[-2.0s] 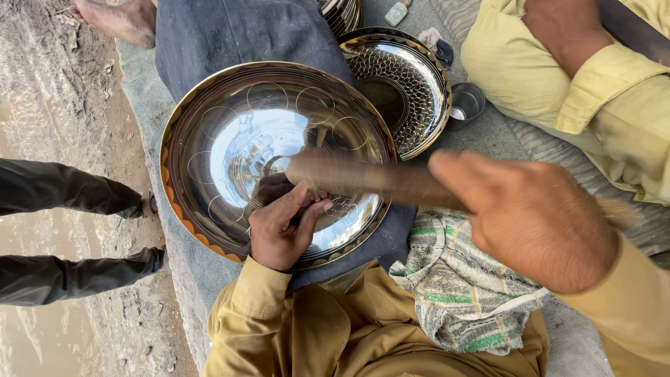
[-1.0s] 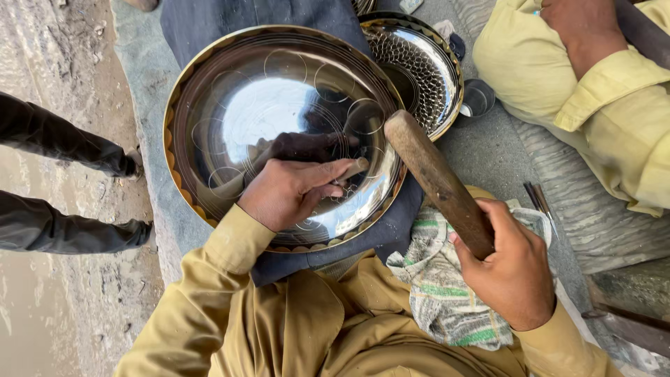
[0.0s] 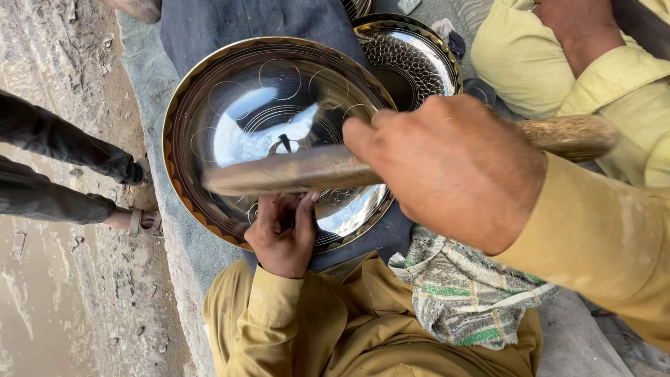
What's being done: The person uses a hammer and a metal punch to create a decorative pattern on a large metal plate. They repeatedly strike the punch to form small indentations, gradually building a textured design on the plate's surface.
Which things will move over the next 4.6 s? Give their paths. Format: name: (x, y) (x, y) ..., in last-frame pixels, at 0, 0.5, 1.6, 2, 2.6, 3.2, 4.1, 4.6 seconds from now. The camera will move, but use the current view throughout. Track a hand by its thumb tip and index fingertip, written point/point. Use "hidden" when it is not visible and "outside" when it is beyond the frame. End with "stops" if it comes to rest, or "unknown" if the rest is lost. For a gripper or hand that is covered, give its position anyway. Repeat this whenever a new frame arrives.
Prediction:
wooden mallet stick: (403, 159) (431, 223) (416, 173) (383, 160) (369, 135) (419, 192) (426, 217) (334, 164)
small metal punch: (335, 183) (352, 188) (327, 180) (309, 182) (284, 186) (314, 191) (334, 188) (271, 197)
left hand: (311, 197)/(293, 196) (335, 207)/(350, 182) (317, 200)/(319, 171) (299, 202)/(279, 195) (303, 201)/(285, 164) (315, 203)/(315, 174) (323, 202)/(339, 173) (300, 202)/(284, 196)
right hand: (405, 163)/(388, 140) (436, 256)/(446, 237) (436, 203)/(431, 163) (369, 161)/(357, 141) (405, 162)/(390, 97) (455, 212)/(439, 168) (436, 247)/(430, 210) (389, 168)/(365, 141)

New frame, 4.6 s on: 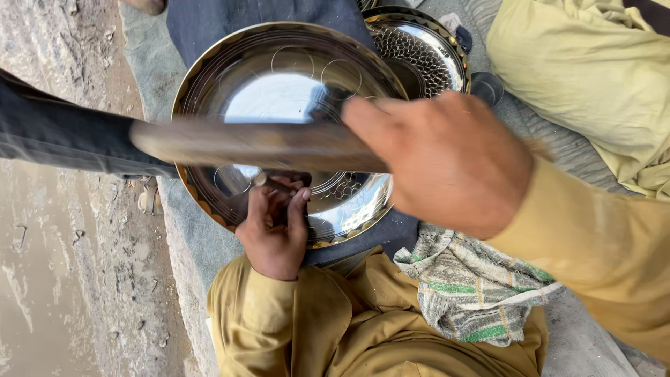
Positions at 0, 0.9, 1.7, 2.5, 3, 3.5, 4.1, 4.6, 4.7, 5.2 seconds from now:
wooden mallet stick: (340, 148) (435, 210) (425, 201) (377, 143) (419, 202) (410, 121) (446, 160) (382, 169) (321, 152) (337, 162)
small metal punch: (274, 184) (341, 187) (326, 180) (270, 193) (309, 168) (244, 214) (312, 186) (291, 196) (274, 199) (297, 190)
left hand: (303, 191)/(287, 184) (324, 202)/(339, 177) (321, 195)/(331, 169) (294, 192)/(274, 198) (315, 197)/(316, 168) (269, 229)/(259, 214) (311, 208)/(309, 174) (303, 202)/(293, 188) (296, 204)/(283, 202) (291, 211)/(264, 205)
right hand: (396, 153)/(372, 125) (443, 238)/(451, 213) (437, 235)/(435, 208) (389, 162)/(357, 127) (447, 233)/(436, 188) (399, 157)/(413, 129) (446, 188)/(465, 143) (414, 185)/(381, 155) (374, 163)/(346, 132) (327, 194)/(326, 169)

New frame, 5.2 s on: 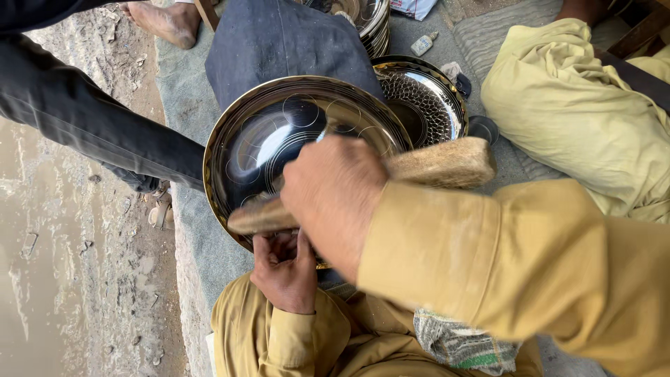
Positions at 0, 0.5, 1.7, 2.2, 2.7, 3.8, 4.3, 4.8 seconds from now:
wooden mallet stick: (351, 188) (420, 207) (368, 168) (430, 212) (421, 261) (401, 180) (427, 181) (439, 235)
small metal punch: (310, 210) (333, 203) (285, 215) (323, 218) (359, 221) (300, 212) (311, 207) (354, 219)
left hand: (302, 229)/(278, 222) (335, 225)/(339, 191) (315, 218)/(297, 216) (333, 223)/(326, 208) (338, 232)/(361, 215) (320, 223)/(300, 211) (328, 221)/(314, 200) (347, 233)/(360, 207)
right hand: (340, 217)/(340, 194) (445, 233)/(438, 193) (370, 179)/(353, 153) (447, 226)/(423, 184) (429, 281)/(442, 267) (394, 182)/(370, 155) (439, 189)/(413, 156) (447, 271)/(451, 245)

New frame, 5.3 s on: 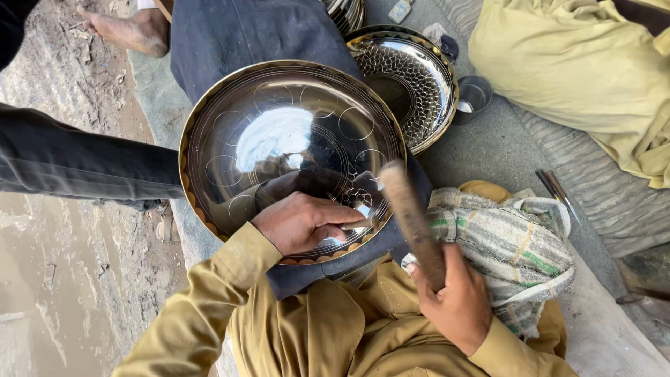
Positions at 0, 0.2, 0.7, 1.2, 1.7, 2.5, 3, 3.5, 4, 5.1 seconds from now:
wooden mallet stick: (422, 241) (422, 243) (415, 238) (358, 168) (375, 159) (442, 237) (453, 227) (448, 223) (434, 243) (397, 147)
small metal punch: (358, 224) (358, 227) (352, 215) (283, 223) (289, 216) (348, 216) (356, 212) (339, 201) (367, 220) (297, 216)
left hand: (345, 237)/(369, 217) (337, 236)/(364, 221) (319, 228)/(357, 212) (313, 223)/(291, 225) (317, 220)/(298, 220) (344, 233)/(353, 205) (339, 231)/(358, 202) (337, 230)/(342, 186) (344, 235)/(370, 213) (317, 217)/(297, 218)
right hand: (412, 273)/(427, 258) (418, 270)/(433, 251) (418, 275)/(429, 254) (387, 179)/(363, 144) (360, 162)/(346, 140) (452, 257)/(461, 230) (448, 258)/(463, 239) (445, 262)/(457, 236) (442, 276)/(451, 248) (368, 154)/(351, 136)

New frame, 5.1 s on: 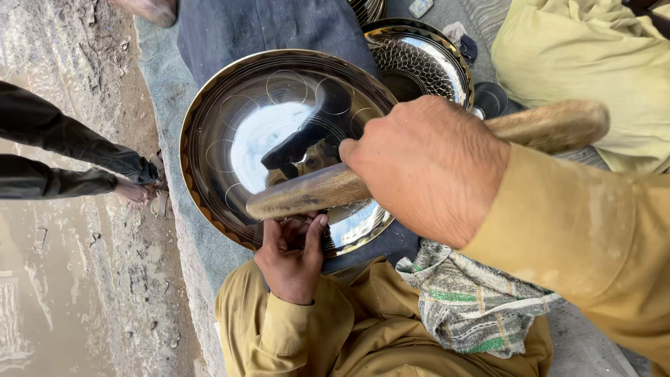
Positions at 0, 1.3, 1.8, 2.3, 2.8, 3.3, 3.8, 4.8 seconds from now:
wooden mallet stick: (414, 165) (477, 248) (438, 231) (414, 192) (429, 163) (436, 216) (465, 245) (375, 177)
small metal punch: (299, 218) (374, 227) (353, 213) (313, 213) (304, 216) (350, 210) (369, 221) (289, 223)
left hand: (320, 222)/(299, 220) (347, 239)/(377, 219) (343, 229)/(356, 202) (326, 221)/(313, 199) (323, 221)/(300, 210) (345, 229)/(353, 196) (339, 229)/(373, 210) (318, 220)/(297, 224)
right hand: (383, 169)/(367, 148) (451, 277)/(469, 251) (453, 260)/(453, 242) (422, 202)/(398, 169) (402, 168)/(366, 140) (451, 247)/(450, 207) (449, 278)/(460, 254) (355, 194)/(337, 169)

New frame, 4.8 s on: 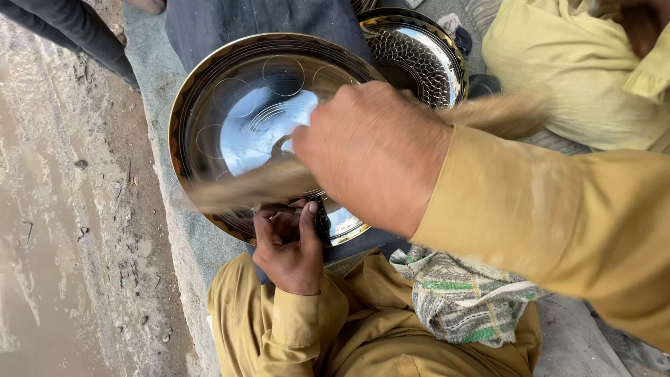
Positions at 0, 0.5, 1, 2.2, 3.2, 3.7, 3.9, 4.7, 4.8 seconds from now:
wooden mallet stick: (366, 155) (370, 137) (407, 156) (425, 146) (339, 162) (292, 150) (334, 138) (417, 176) (378, 158)
small metal punch: (281, 208) (276, 211) (280, 185) (319, 187) (272, 210) (251, 220) (258, 215) (284, 193) (288, 191)
left hand: (310, 205)/(288, 209) (309, 205)/(288, 208) (307, 190)/(296, 196) (321, 203)/(317, 176) (305, 214)/(272, 206) (303, 208)/(280, 215) (302, 209)/(272, 200) (316, 198)/(316, 189) (310, 197)/(298, 193)
right hand: (346, 173)/(328, 148) (334, 157)/(325, 134) (440, 173)/(411, 137) (446, 176)/(441, 143) (283, 216)/(298, 194) (279, 186)/(302, 164) (285, 193)/(301, 173) (438, 176)/(418, 155) (412, 168)/(395, 145)

